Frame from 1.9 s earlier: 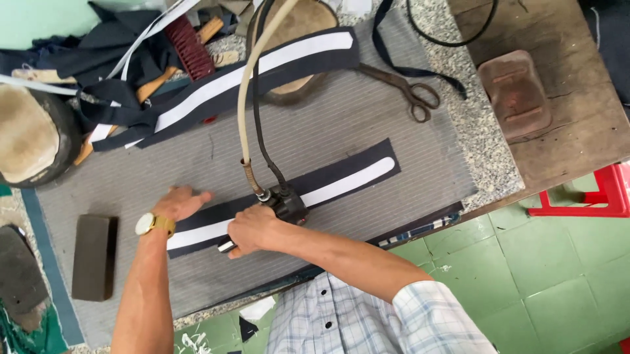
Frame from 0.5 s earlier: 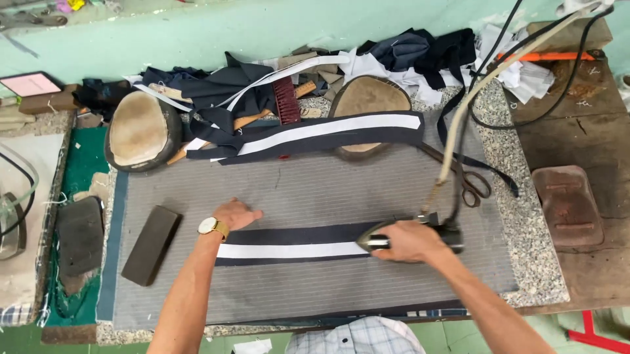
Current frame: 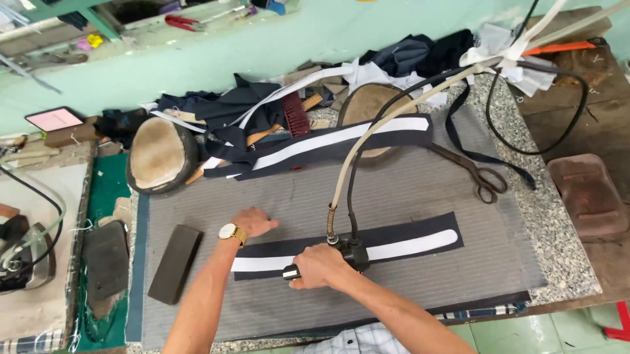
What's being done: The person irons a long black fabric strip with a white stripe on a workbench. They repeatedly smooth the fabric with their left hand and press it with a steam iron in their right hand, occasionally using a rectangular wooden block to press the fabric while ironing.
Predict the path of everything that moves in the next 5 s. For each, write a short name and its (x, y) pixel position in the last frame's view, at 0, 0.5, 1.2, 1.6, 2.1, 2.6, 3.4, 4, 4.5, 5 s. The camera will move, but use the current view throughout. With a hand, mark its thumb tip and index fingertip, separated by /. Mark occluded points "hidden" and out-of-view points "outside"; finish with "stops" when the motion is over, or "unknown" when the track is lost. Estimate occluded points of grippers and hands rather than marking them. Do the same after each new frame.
steam iron with black handle: (328, 264) (401, 250) (501, 237) (501, 240) (495, 240) (495, 239) (500, 243) (505, 244) (501, 243) (494, 245)
black fabric strip with pointed white stripe: (327, 143) (327, 143) (335, 141) (351, 138) (327, 177) (323, 222) (338, 220) (440, 177) (369, 219) (346, 228)
left hand: (283, 223)/(263, 228) (275, 222)/(265, 219) (338, 146)/(325, 129) (363, 133)/(355, 120) (294, 175)/(286, 177) (301, 231)/(302, 235) (330, 227)/(333, 228) (425, 194)/(428, 172) (355, 230)/(359, 225) (313, 240)/(313, 238)
right hand: (295, 284)/(307, 274) (362, 262)/(374, 260) (465, 232)/(482, 238) (461, 230)/(478, 236) (463, 232)/(481, 239) (463, 232)/(482, 239) (467, 244)/(483, 247) stops

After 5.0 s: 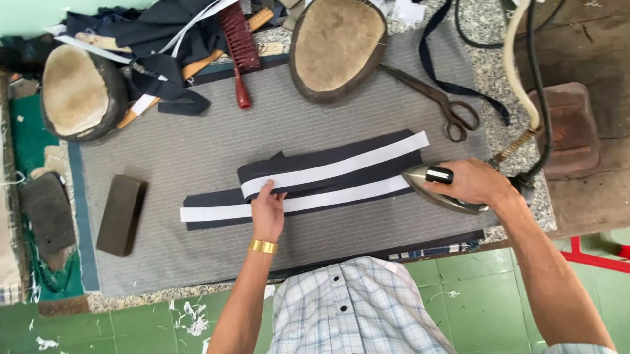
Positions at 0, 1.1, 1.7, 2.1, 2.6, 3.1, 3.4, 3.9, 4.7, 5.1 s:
steam iron with black handle: (456, 188) (453, 187) (459, 188) (446, 195) (411, 196) (263, 203) (263, 215) (384, 206) (435, 210) (432, 213)
black fabric strip with pointed white stripe: (310, 171) (284, 177) (298, 173) stops
left hand: (272, 186)/(273, 183) (218, 193)/(233, 206) (359, 190)/(336, 167) (358, 191)/(338, 165) (237, 208)/(210, 196) (190, 239)/(166, 232) (191, 230)/(175, 217) (233, 211)/(220, 190) (372, 198)/(360, 166) (362, 200)/(350, 170)
right hand: (427, 186)/(446, 190) (423, 185)/(440, 187) (426, 189)/(442, 192) (422, 188)/(445, 194) (384, 196)/(400, 191) (234, 223)/(251, 207) (235, 242)/(255, 226) (355, 209)/(377, 208) (400, 202)/(422, 206) (399, 205)/(417, 204)

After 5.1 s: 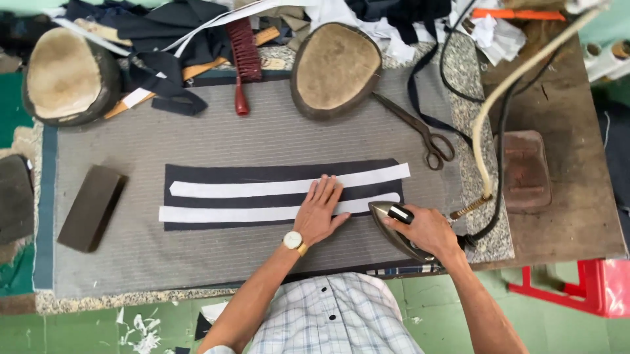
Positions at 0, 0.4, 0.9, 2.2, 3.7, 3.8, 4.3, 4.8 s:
steam iron with black handle: (413, 231) (354, 203) (373, 191) (267, 195) (411, 192) (401, 196) (291, 208) (241, 202)
left hand: (348, 215)/(339, 186) (277, 206)/(258, 183) (274, 208)/(256, 183) (195, 212)/(181, 188) (197, 214)/(184, 189) stops
right hand: (384, 221)/(400, 222) (316, 202)/(336, 193) (348, 170)/(368, 173) (221, 191)/(245, 190) (397, 160)/(412, 177) (382, 170)/(400, 183) (240, 199)/(265, 194) (189, 194)/(220, 188)

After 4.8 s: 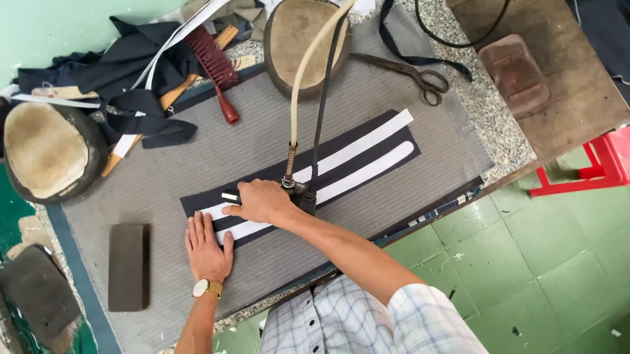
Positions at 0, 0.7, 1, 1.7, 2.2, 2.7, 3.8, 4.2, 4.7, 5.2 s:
steam iron with black handle: (271, 202) (367, 159) (425, 119) (424, 122) (359, 158) (273, 199) (299, 176) (342, 153) (351, 146) (287, 180)
left hand: (231, 234)/(207, 216) (230, 233)/(208, 214) (231, 230)/(209, 211) (233, 229)/(211, 213) (230, 232)/(207, 215) (228, 233)/(205, 215) (205, 273)/(189, 260) (206, 287)/(194, 278) (210, 239)/(190, 222) (237, 231)/(212, 208)
right hand: (221, 212)/(245, 197) (341, 139)/(354, 150) (403, 89)/(417, 102) (408, 89)/(424, 100) (335, 160)/(355, 158) (233, 207)/(249, 195) (265, 172)/(286, 170) (313, 142)/(334, 146) (326, 137)/(347, 141) (257, 201)/(274, 193)

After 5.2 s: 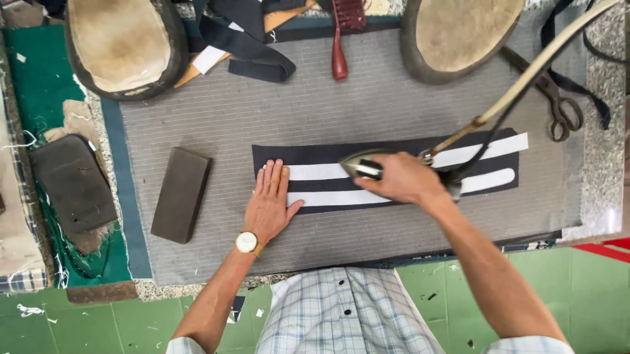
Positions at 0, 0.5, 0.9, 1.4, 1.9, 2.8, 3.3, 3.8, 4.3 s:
steam iron with black handle: (398, 177) (376, 181) (427, 180) (459, 182) (458, 182) (326, 169) (289, 166) (336, 177) (513, 178)
left hand: (306, 200)/(287, 167) (268, 181)/(255, 160) (276, 177)/(272, 159) (275, 180)/(270, 170) (292, 196)/(283, 171) (284, 203)/(267, 174) (262, 226)/(249, 207) (289, 208)/(271, 185) (308, 201)/(296, 170)
right hand: (358, 189)/(372, 183) (334, 182)/(349, 182) (394, 171)/(410, 177) (425, 168)/(445, 178) (410, 180)/(428, 182) (282, 186)/(300, 178) (243, 189)/(262, 178) (291, 191)/(306, 170) (490, 156)/(505, 164)

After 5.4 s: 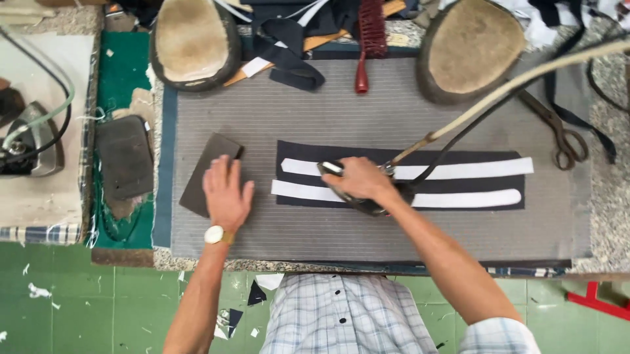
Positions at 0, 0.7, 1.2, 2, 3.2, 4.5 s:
steam iron with black handle: (362, 187) (272, 185) (273, 183) (413, 193) (351, 190) (560, 190)
dark rectangular wooden block: (210, 175) (210, 175) (210, 175) (311, 162) (287, 174) (287, 174)
left hand: (254, 183)/(239, 163) (259, 232)/(254, 219) (244, 216)/(232, 203) (322, 189)/(307, 160) (327, 245)/(327, 232) (334, 252)/(330, 233)
right hand: (323, 183)/(338, 186) (239, 158)/(256, 166) (238, 159)/(259, 158) (383, 164)/(398, 167) (314, 174)/(330, 171) (560, 150)/(567, 162)

